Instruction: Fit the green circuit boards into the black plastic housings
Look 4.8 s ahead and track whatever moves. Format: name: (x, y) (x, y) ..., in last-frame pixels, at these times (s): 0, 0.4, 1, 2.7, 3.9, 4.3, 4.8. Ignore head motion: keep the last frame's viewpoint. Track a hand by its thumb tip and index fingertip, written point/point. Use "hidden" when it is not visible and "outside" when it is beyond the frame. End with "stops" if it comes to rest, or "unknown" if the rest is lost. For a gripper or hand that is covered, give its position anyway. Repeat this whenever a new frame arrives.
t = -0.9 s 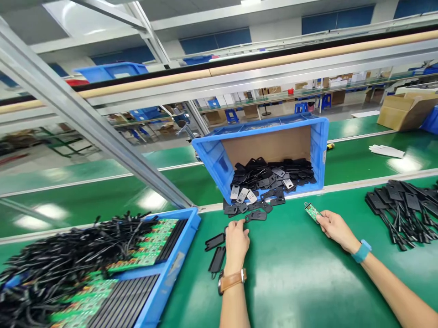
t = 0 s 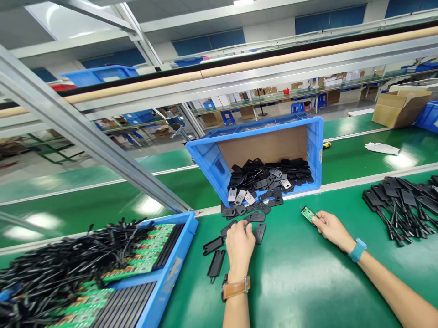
black housing base with circuit board and cable: (309, 215) (307, 216) (300, 227) (300, 236) (296, 231) stops
black plastic housing cover: (259, 233) (277, 235) (292, 226) (294, 238) (293, 230) stops
left hand: (250, 227)/(249, 224) (274, 233)/(271, 231) (293, 223)/(292, 228) (296, 237)/(292, 223) (291, 226)/(290, 220) (292, 225)/(291, 220) (293, 231)/(297, 217)
right hand: (312, 218)/(315, 225) (310, 219)/(313, 226) (300, 230)/(301, 232) (302, 241)/(300, 240) (299, 234)/(298, 235) (300, 234)/(298, 237) (301, 234)/(296, 239)

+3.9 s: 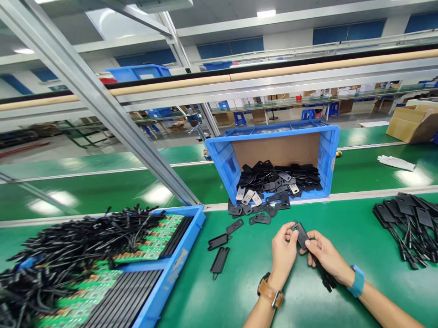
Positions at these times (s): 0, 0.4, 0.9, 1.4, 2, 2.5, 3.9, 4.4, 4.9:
left hand: (297, 231)/(296, 225) (299, 230)/(297, 225) (301, 236)/(304, 224) (302, 235)/(302, 223) (302, 234)/(301, 226) (306, 237)/(303, 225) (197, 232)/(183, 230) (144, 248)/(131, 251) (168, 225)/(167, 231)

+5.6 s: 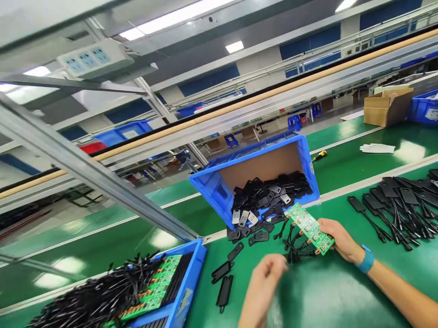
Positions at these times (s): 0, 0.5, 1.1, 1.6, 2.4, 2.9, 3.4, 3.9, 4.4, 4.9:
green circuit board panel with cables: (309, 228) (303, 234) (302, 229) stops
left hand: (281, 259)/(284, 263) (295, 234)/(295, 232) (290, 228)/(290, 226) stops
right hand: (317, 226)/(321, 236) (314, 223)/(312, 228) (315, 220)/(315, 229) (315, 221)/(321, 231) (314, 221)/(320, 232) (314, 222)/(319, 232) (314, 221)/(320, 232) (314, 221)/(319, 231) (316, 223)/(314, 228) (314, 224)/(310, 225)

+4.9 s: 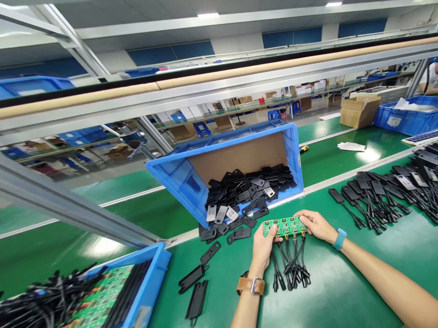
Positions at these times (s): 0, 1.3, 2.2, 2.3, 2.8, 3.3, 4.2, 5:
green circuit board panel with cables: (284, 227) (283, 225) (287, 231) (287, 231) (287, 231) (291, 236) (293, 243) (294, 245)
left hand: (277, 225)/(276, 223) (274, 223)/(273, 223) (284, 232)/(280, 226) (284, 231)/(280, 225) (278, 226)/(283, 225) (288, 235)/(288, 232) (295, 238)/(291, 236) (301, 236)/(297, 241)
right hand: (300, 218)/(295, 220) (299, 219)/(304, 226) (300, 216)/(306, 227) (300, 216)/(306, 227) (301, 215)/(307, 227) (300, 216)/(309, 228) (296, 223)/(309, 235) (296, 227)/(302, 241)

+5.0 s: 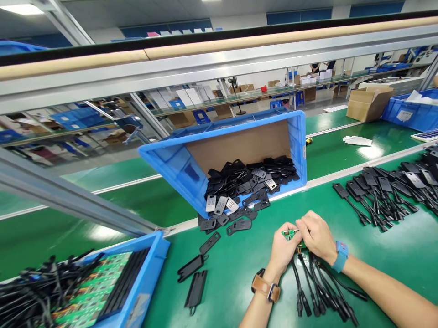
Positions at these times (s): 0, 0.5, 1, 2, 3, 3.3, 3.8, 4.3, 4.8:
green circuit board panel with cables: (296, 239) (300, 244) (296, 245) (300, 248) (306, 254) stops
single green circuit board with cable: hidden hidden hidden (288, 239) (291, 232) stops
left hand: (304, 231)/(298, 235) (308, 238)/(299, 239) (286, 225)/(291, 238) (286, 223)/(291, 236) (297, 236)/(297, 222) (297, 236)/(296, 221) (297, 235)/(296, 222) (298, 237)/(296, 223) (295, 233)/(294, 222)
right hand: (298, 221)/(303, 235) (298, 219)/(310, 235) (291, 228)/(297, 240) (295, 224)/(302, 241) (294, 227)/(295, 229) (294, 227)/(295, 232) (294, 227)/(296, 233) (297, 225)/(299, 232) (299, 225)/(303, 231)

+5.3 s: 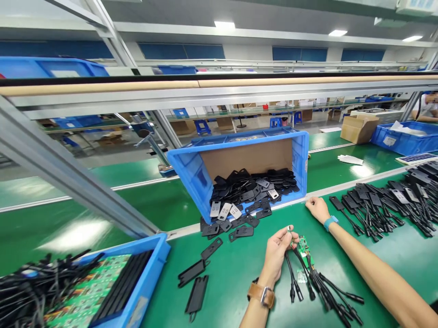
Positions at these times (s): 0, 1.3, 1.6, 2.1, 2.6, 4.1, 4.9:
single green circuit board with cable: (289, 234) (285, 239) (286, 240) (286, 244) (289, 241) (287, 239) (285, 235)
black plastic housing base with loop: (192, 272) (192, 272) (192, 272) (192, 272) (196, 260) (286, 242) (284, 239)
left hand: (292, 233)/(294, 228) (286, 235)/(293, 235) (270, 227)/(275, 228) (212, 252)/(212, 240) (205, 253)/(204, 252) (286, 230)/(289, 227) (293, 234)/(292, 229)
right hand: (308, 204)/(309, 208) (291, 246)/(288, 246) (296, 243)/(295, 244) (300, 238)/(298, 237) (298, 238)/(296, 239) (292, 248)/(290, 249) (294, 248)/(285, 242)

